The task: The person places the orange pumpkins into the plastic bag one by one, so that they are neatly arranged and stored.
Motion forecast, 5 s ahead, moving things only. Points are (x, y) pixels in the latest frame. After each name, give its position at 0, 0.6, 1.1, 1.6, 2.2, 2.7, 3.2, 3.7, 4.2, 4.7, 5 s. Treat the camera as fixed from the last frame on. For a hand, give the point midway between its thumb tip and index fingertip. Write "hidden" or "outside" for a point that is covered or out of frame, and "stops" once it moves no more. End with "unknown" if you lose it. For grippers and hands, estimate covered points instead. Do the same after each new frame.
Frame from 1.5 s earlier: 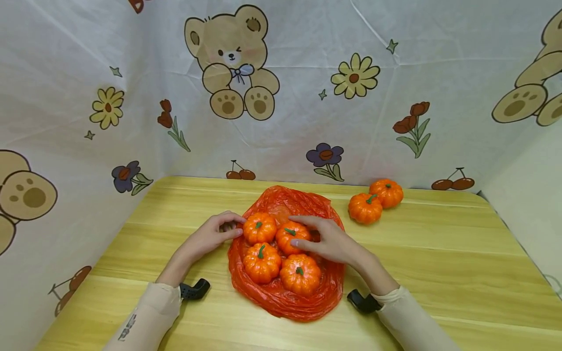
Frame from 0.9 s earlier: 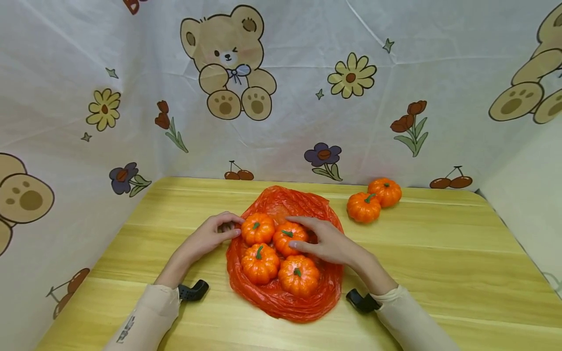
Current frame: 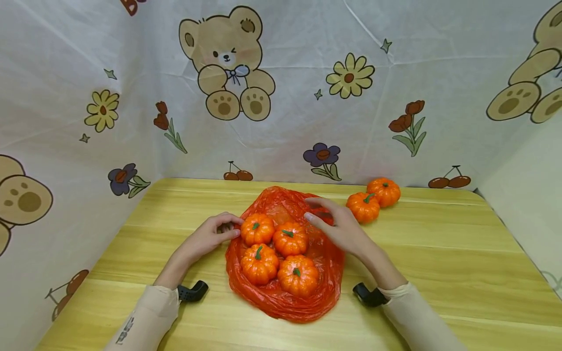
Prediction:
small orange pumpkin: (363, 207) (363, 207) (363, 207) (362, 208) (350, 214) (350, 213) (351, 213) (354, 202) (336, 199) (308, 195) (295, 193)
right hand: (309, 209) (363, 192) (391, 195) (375, 203) (361, 216) (358, 213) (358, 212) (362, 203) (343, 199) (314, 194) (301, 191)

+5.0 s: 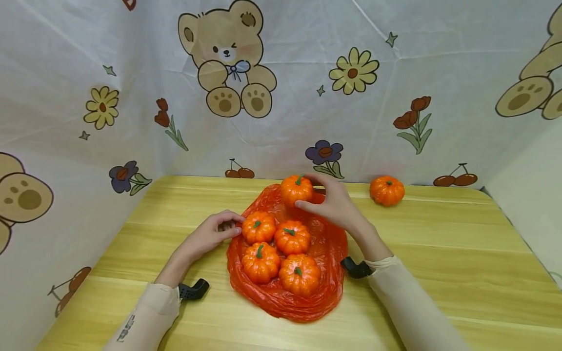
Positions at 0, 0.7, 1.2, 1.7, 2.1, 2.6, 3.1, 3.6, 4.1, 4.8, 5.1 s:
small orange pumpkin: (297, 191) (287, 201) (285, 208) stops
right hand: (303, 190) (293, 200) (290, 203) (291, 204) (295, 198) (312, 186) (338, 185) (363, 181) (395, 179) (395, 185) (395, 187)

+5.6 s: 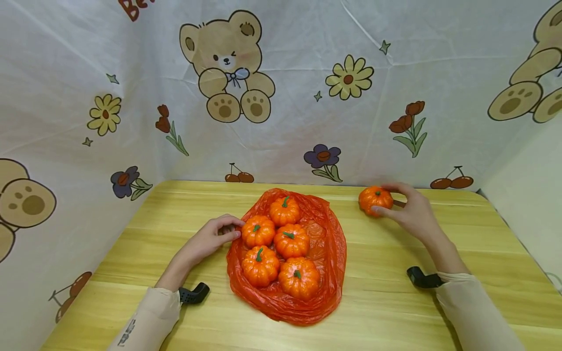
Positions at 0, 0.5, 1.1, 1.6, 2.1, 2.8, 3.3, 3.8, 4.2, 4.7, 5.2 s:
small orange pumpkin: (375, 201) (369, 206) (367, 204) (353, 210) (337, 218) (324, 227) stops
right hand: (382, 198) (373, 205) (370, 203) (355, 210) (339, 219) (326, 226) (322, 225) (322, 224) (328, 217) (361, 216) unknown

